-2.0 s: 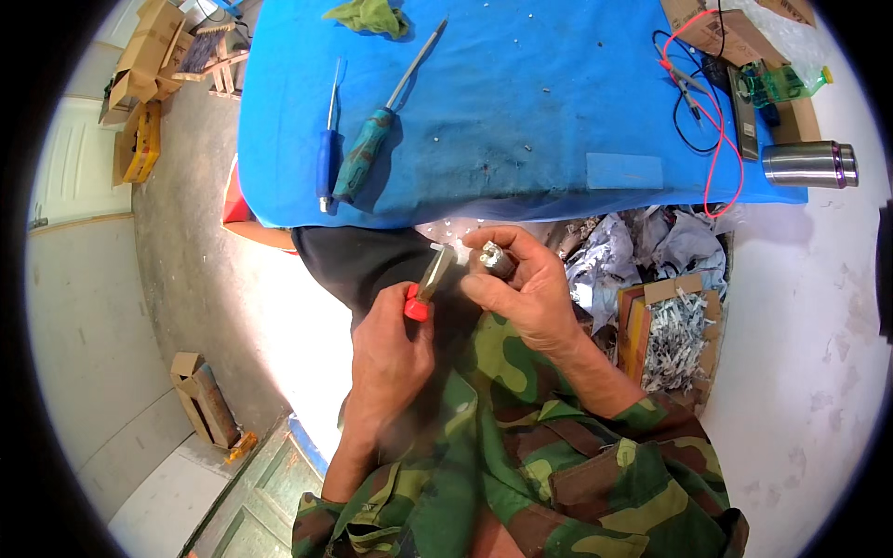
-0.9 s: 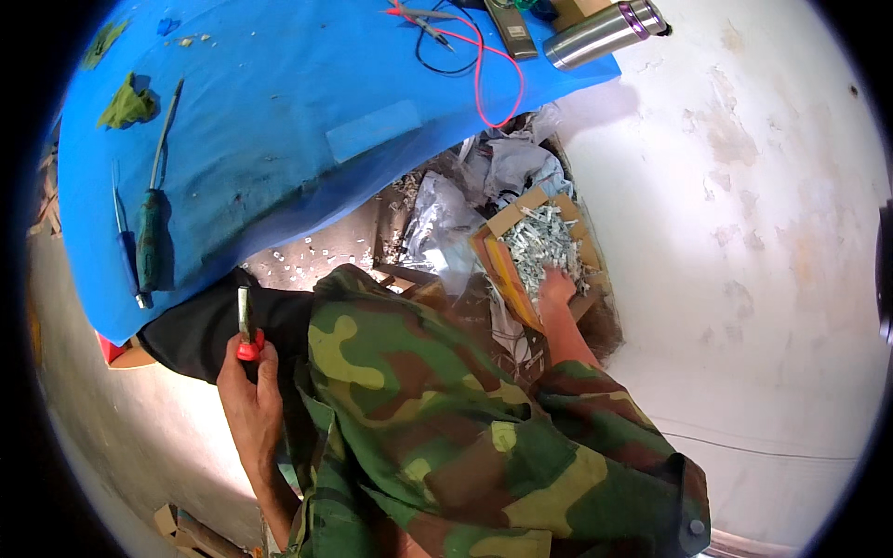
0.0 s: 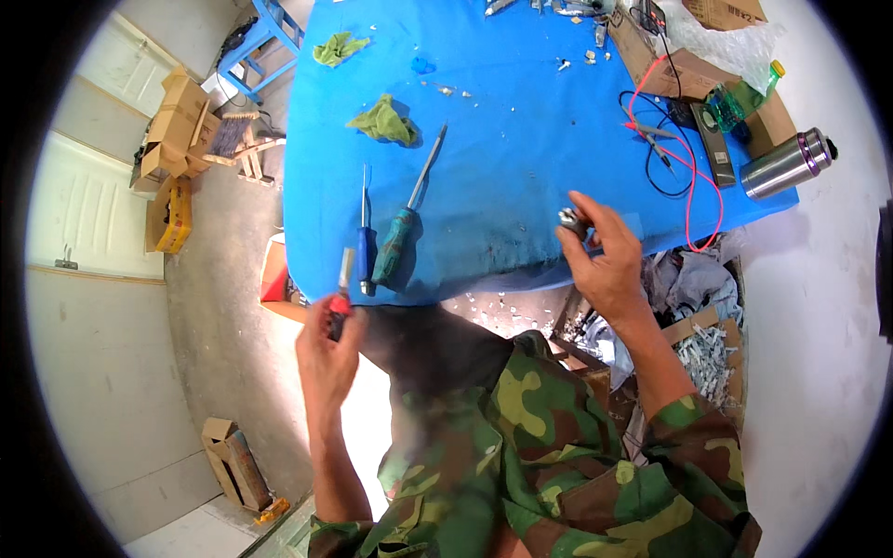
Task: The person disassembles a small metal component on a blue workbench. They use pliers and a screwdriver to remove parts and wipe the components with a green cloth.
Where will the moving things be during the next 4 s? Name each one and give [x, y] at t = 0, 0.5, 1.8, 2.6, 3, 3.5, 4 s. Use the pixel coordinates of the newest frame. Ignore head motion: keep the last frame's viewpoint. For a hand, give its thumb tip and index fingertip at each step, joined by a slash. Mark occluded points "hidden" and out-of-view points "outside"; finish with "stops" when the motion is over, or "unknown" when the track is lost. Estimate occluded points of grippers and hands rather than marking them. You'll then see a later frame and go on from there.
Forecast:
red-handled pliers: [340, 299] [328, 214] stops
small metal battery cell: [572, 222] [550, 206] stops
left hand: [357, 315]/[347, 300] [337, 225]/[308, 214] stops
right hand: [564, 232]/[574, 198] [550, 213]/[550, 193] [552, 212]/[556, 193] [540, 209]/[554, 191] stops

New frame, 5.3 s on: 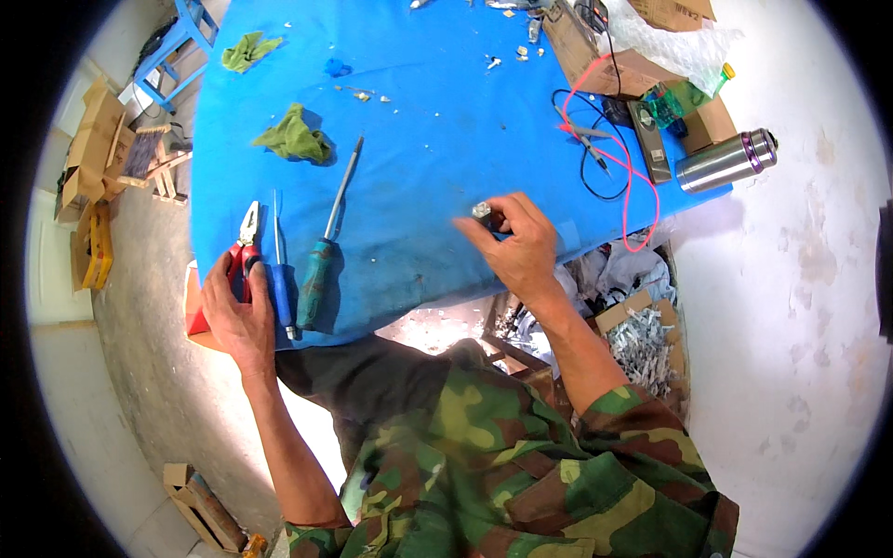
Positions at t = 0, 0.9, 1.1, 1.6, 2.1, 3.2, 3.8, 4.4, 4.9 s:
small metal battery cell: [487, 215] [164, 268] hidden hidden hidden hidden hidden hidden hidden
small blue plastic scrap: [336, 67] [336, 67] [336, 67] [336, 67] [336, 67] [336, 67] [438, 76] [551, 349] hidden
left hand: [253, 267]/[225, 254] [268, 260]/[243, 242] [271, 266]/[246, 245] [274, 266]/[240, 249] [267, 274]/[236, 258] [261, 284]/[233, 267] [259, 276]/[232, 260] [246, 262]/[219, 250] [244, 258]/[218, 245]
right hand: [460, 223]/[484, 213] [176, 291]/[165, 256] [186, 289]/[180, 253] [360, 187]/[362, 170] [380, 184]/[381, 170] [338, 76]/[346, 60] [460, 62]/[421, 74] [563, 340]/[556, 351] [605, 370]/[596, 375]

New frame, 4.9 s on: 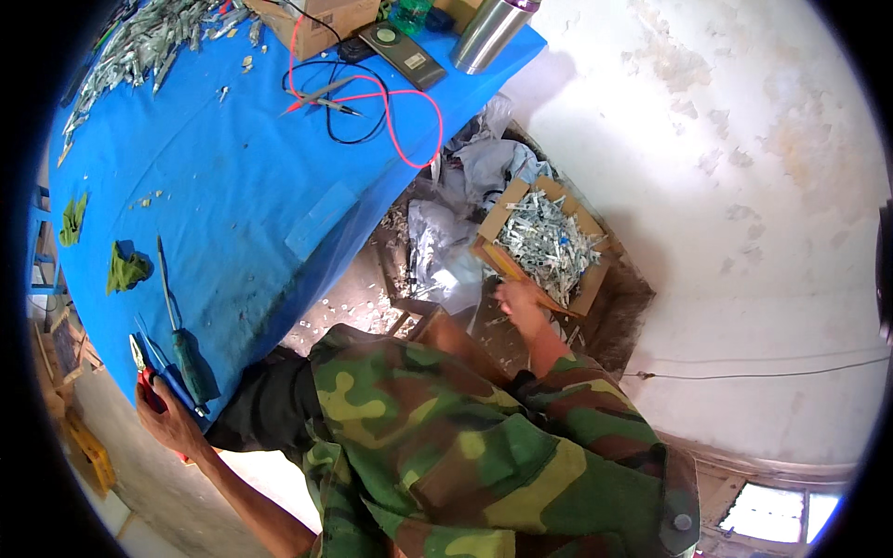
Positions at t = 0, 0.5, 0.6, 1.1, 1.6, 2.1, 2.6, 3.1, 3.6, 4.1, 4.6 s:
long silver metal component: [160, 73] [160, 73] [160, 73] [160, 73] [160, 73] [164, 67] [170, 94] [188, 223] [241, 304] [255, 315] [256, 327]
left hand: [154, 380]/[137, 383] [160, 383]/[145, 383] [162, 386]/[145, 386] [165, 389]/[147, 391] [176, 393]/[154, 393] [184, 402]/[159, 401] [179, 397]/[156, 397] [166, 388]/[147, 389] [159, 381]/[142, 385] [137, 361]/[118, 360] [226, 314]/[222, 312]
right hand: [506, 274]/[501, 282] [451, 229]/[449, 234] [437, 213]/[434, 216] [226, 162]/[235, 149] [175, 101]/[187, 95] [154, 86]/[182, 72] [179, 100]/[195, 89] [213, 219]/[206, 234] [264, 298]/[256, 307] [285, 323]/[276, 333] [286, 339]/[271, 341]

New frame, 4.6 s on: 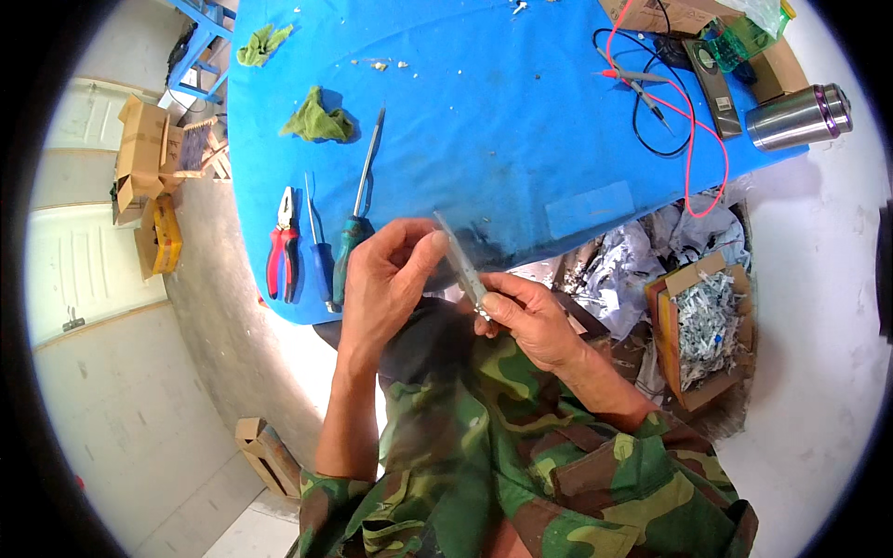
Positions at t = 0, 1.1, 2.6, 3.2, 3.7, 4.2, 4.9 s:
long silver metal component: [465, 271] [505, 320] [505, 318] [476, 367] [643, 305] [728, 346] [491, 266]
thin silver strip: [452, 247] [478, 360] [483, 399] [448, 357] [612, 291] hidden hidden
left hand: [438, 237]/[429, 228] [447, 376]/[443, 376] [467, 404]/[453, 398] [433, 369]/[444, 360] [433, 355]/[439, 338] [427, 340]/[435, 335] [378, 326]/[377, 318]
right hand: [486, 298]/[463, 285] [516, 272]/[487, 287] [499, 274]/[480, 283] [462, 369]/[459, 351] [620, 300]/[623, 293] [738, 325]/[733, 327] [503, 272]/[499, 241]

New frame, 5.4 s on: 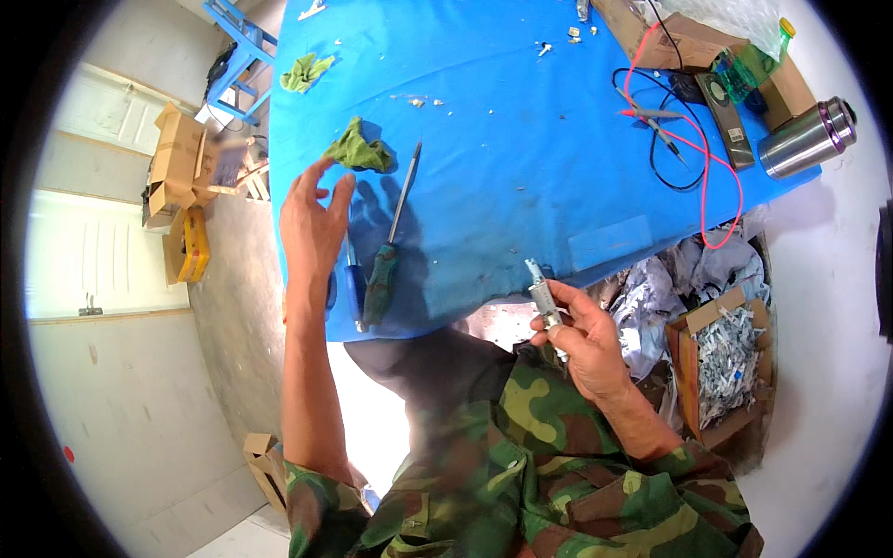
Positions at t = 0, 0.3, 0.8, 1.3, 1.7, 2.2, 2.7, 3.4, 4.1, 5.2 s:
long silver metal component: [544, 300] [524, 300] [529, 307] [533, 314] [527, 311] [520, 306] [517, 306] [523, 313] [519, 330] [483, 286]
green cloth: [357, 148] [361, 154] [514, 287] [522, 266] [515, 289] [501, 259] [492, 256] [499, 270] [503, 299] [509, 317]
left hand: [348, 181]/[327, 163] [357, 162]/[347, 145] [507, 326]/[512, 299] [519, 283]/[507, 283] [512, 310]/[505, 297] [496, 275]/[488, 263] [486, 268]/[477, 259] [496, 280]/[484, 275] [507, 322]/[497, 312] [514, 344]/[505, 334]
right hand: [549, 330]/[540, 288] [526, 327]/[530, 293] [523, 315]/[526, 294] [529, 322]/[521, 302] [528, 318]/[516, 302] [515, 321]/[512, 304] [522, 328]/[523, 299] [519, 327]/[525, 294] [517, 340]/[512, 345] [517, 352]/[523, 339]

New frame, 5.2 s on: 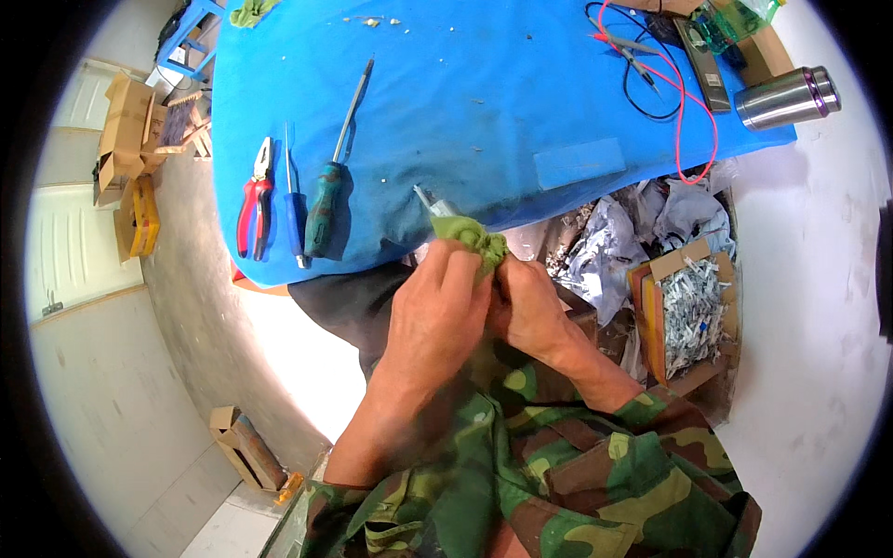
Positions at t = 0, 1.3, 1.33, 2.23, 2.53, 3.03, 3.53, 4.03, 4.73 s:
long silver metal component: [441, 209] [472, 245] [469, 242] [471, 237] [454, 206] [462, 202] [484, 244] [480, 243] [489, 248]
green cloth: [472, 239] [449, 200] [444, 194] [459, 218] [480, 244] [475, 233] [458, 222] [456, 206] [457, 223]
left hand: [477, 271]/[468, 258] [445, 222]/[433, 214] [435, 213]/[423, 206] [452, 232]/[435, 224] [482, 271]/[473, 253] [466, 253]/[459, 238] [456, 242]/[444, 229] [451, 224]/[439, 213] [447, 240]/[434, 227]
right hand: [480, 283]/[486, 269] [477, 271]/[477, 260] [477, 270]/[477, 261] [484, 266]/[467, 277] [497, 244]/[469, 259] [504, 245]/[484, 259] [503, 250]/[487, 267] [500, 252]/[492, 272] [503, 250]/[471, 251]

